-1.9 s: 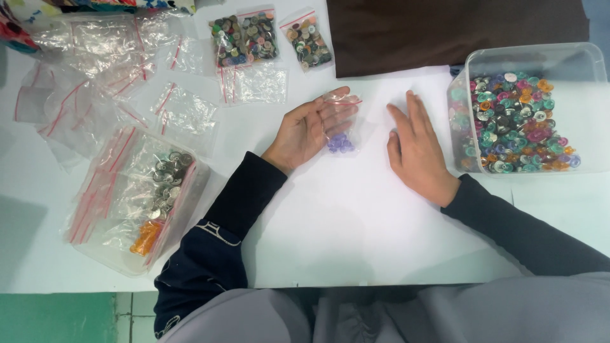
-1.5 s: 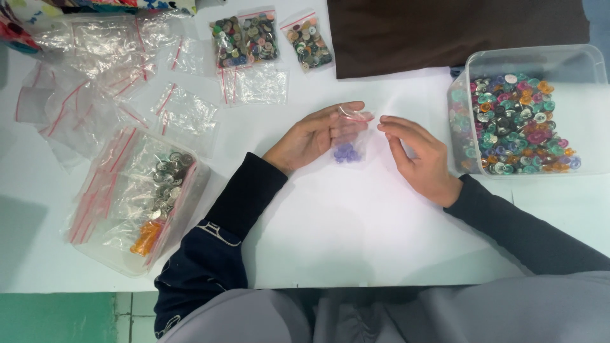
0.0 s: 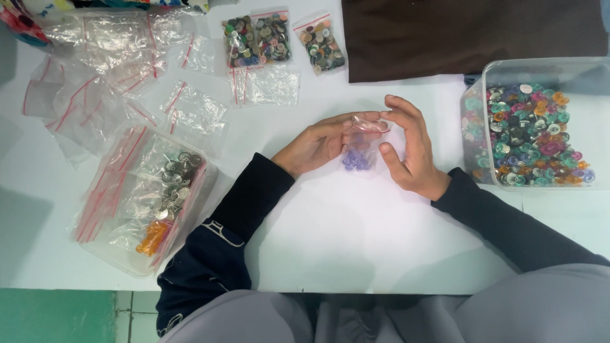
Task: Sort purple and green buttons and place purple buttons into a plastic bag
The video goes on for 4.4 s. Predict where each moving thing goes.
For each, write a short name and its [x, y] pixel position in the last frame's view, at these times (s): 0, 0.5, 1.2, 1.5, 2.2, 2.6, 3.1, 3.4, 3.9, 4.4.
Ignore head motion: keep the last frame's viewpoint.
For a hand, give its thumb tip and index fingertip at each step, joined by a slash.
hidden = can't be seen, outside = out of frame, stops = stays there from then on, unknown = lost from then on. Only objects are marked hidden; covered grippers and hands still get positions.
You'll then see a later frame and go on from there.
small clear zip bag with purple buttons: [361, 144] [356, 134] [376, 108] [373, 106] [373, 101] [370, 102] [372, 97] [381, 101] [377, 101] [372, 102]
left hand: [353, 121]/[380, 113] [335, 102]/[364, 97] [368, 129]/[367, 127] [367, 127]/[364, 121] [372, 137]/[367, 133] [368, 133]/[364, 129] [368, 131]/[359, 127] [368, 130]/[368, 110] [366, 131]/[366, 128] [361, 123]/[358, 133]
right hand: [382, 143]/[383, 114] [367, 137]/[371, 124] [394, 113]/[384, 119] [382, 130]/[378, 122] [389, 118]/[381, 124] [380, 125]/[379, 124] [389, 118]/[388, 113] [380, 124]/[384, 121] stops

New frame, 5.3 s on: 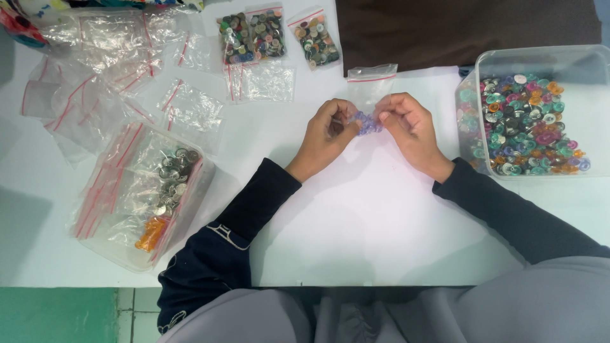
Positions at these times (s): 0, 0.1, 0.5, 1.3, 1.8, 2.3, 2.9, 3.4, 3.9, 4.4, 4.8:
small clear zip bag with purple buttons: [369, 101] [369, 100] [377, 112] [379, 112] [369, 115] [367, 126] [371, 113] [376, 114] [371, 119] [368, 118] [367, 116]
left hand: [358, 121]/[352, 116] [363, 127]/[355, 114] [364, 131]/[362, 117] [362, 128]/[360, 123] [359, 128]/[360, 119] [357, 130]/[365, 118] [361, 119]/[363, 116] [366, 127]/[364, 115] [361, 121]/[357, 118] [357, 117]/[352, 118] [355, 113]/[351, 115]
right hand: [383, 113]/[378, 108] [383, 114]/[379, 109] [382, 121]/[377, 115] [369, 124]/[372, 119] [371, 123]/[367, 123] [370, 126]/[367, 126] [376, 120]/[371, 121] [374, 119]/[370, 119] [356, 148]/[364, 119] [359, 142]/[365, 118] [359, 139]/[361, 122]

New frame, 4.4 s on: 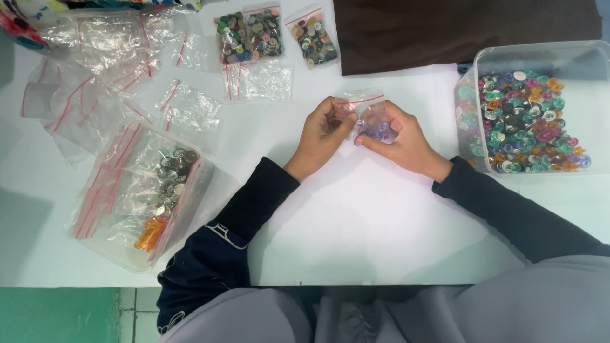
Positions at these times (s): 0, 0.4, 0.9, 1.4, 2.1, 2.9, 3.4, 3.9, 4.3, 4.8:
small clear zip bag with purple buttons: [367, 116] [365, 115] [368, 114] [381, 102] [388, 103] [384, 105] [373, 102] [370, 100] [376, 102] [372, 98]
left hand: [355, 115]/[351, 117] [354, 112]/[349, 113] [357, 113]/[355, 106] [370, 133]/[361, 119] [369, 130]/[363, 126] [373, 134]/[367, 123] [362, 122]/[358, 124] [364, 117]/[373, 114] [361, 111]/[375, 113] [356, 107]/[371, 108]
right hand: [358, 140]/[364, 116] [358, 138]/[360, 120] [364, 132]/[363, 121] [373, 120]/[377, 113] [371, 122]/[373, 116] [370, 121]/[368, 123] [378, 114]/[377, 116] [377, 114]/[376, 115] [379, 111]/[387, 95] [376, 117]/[380, 97]

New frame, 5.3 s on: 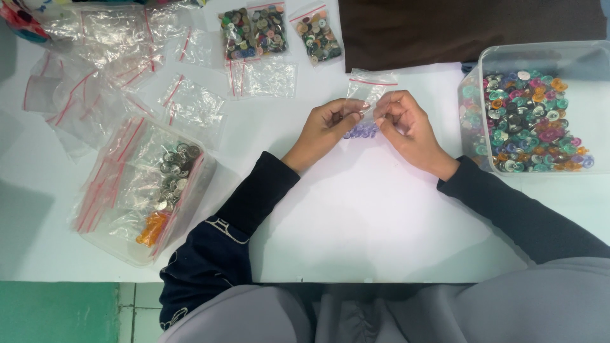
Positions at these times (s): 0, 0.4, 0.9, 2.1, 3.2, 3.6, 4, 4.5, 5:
small clear zip bag with purple buttons: [366, 106] [372, 128] [372, 136] [370, 142] [362, 144] [325, 140] [206, 159] [132, 212] [134, 216]
left hand: [360, 114]/[368, 104] [364, 131]/[369, 132] [363, 107]/[364, 122] [369, 115]/[370, 123] [354, 123]/[357, 124] [310, 151]/[306, 151] [172, 206]/[164, 201] [116, 244]/[101, 237] [132, 243]/[53, 235]
right hand: [378, 120]/[378, 104] [386, 114]/[377, 115] [387, 109]/[376, 123] [379, 117]/[374, 126] [365, 126]/[365, 131] [329, 149]/[321, 137] [195, 180]/[189, 168] [107, 225]/[114, 220] [116, 225]/[79, 196]

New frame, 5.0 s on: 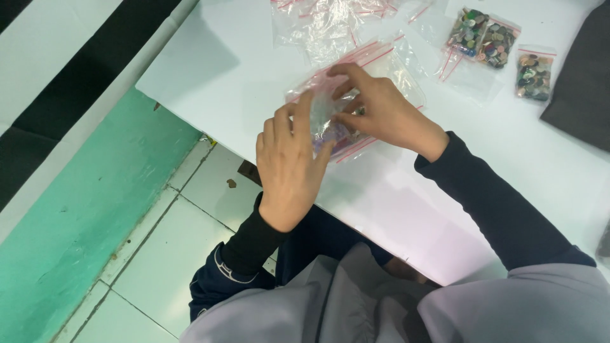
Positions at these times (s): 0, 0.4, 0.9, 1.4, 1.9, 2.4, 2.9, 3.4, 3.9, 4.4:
small clear zip bag with purple buttons: [326, 122] [330, 119] [329, 120] [332, 117] [326, 108] stops
left hand: [327, 143]/[309, 96] [324, 152]/[322, 137] [310, 143]/[313, 141] [307, 140]/[316, 139] [415, 130]/[417, 114] [490, 175]/[495, 165] outside outside outside outside
right hand: [334, 120]/[328, 78] [349, 127]/[333, 109] [346, 128]/[327, 106] [349, 129]/[333, 110] [430, 123]/[426, 107] [530, 180]/[533, 155] outside outside outside outside

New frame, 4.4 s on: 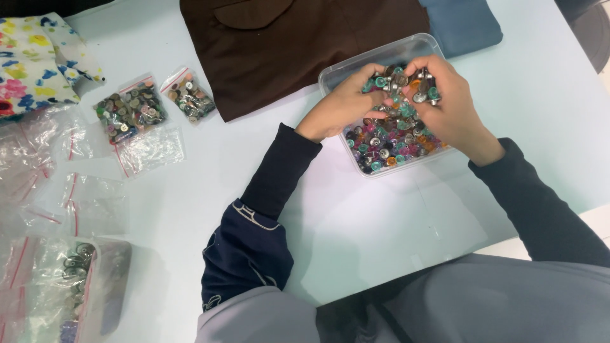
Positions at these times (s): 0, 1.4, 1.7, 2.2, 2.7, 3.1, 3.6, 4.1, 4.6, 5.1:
left hand: [389, 92]/[393, 73] [379, 148]/[377, 111] [393, 130]/[392, 99] [395, 98]/[403, 92] [389, 109]/[406, 75] [391, 119]/[402, 68] [378, 125]/[387, 104] [387, 117]/[389, 88] [372, 123]/[380, 97] [395, 136]/[389, 125]
right hand: [409, 89]/[408, 76] [392, 148]/[381, 102] [408, 127]/[394, 94] [408, 93]/[408, 78] [411, 98]/[395, 92] [416, 92]/[403, 77] [400, 112]/[390, 102] [413, 102]/[393, 90] [395, 126]/[375, 102] [411, 106]/[405, 115]

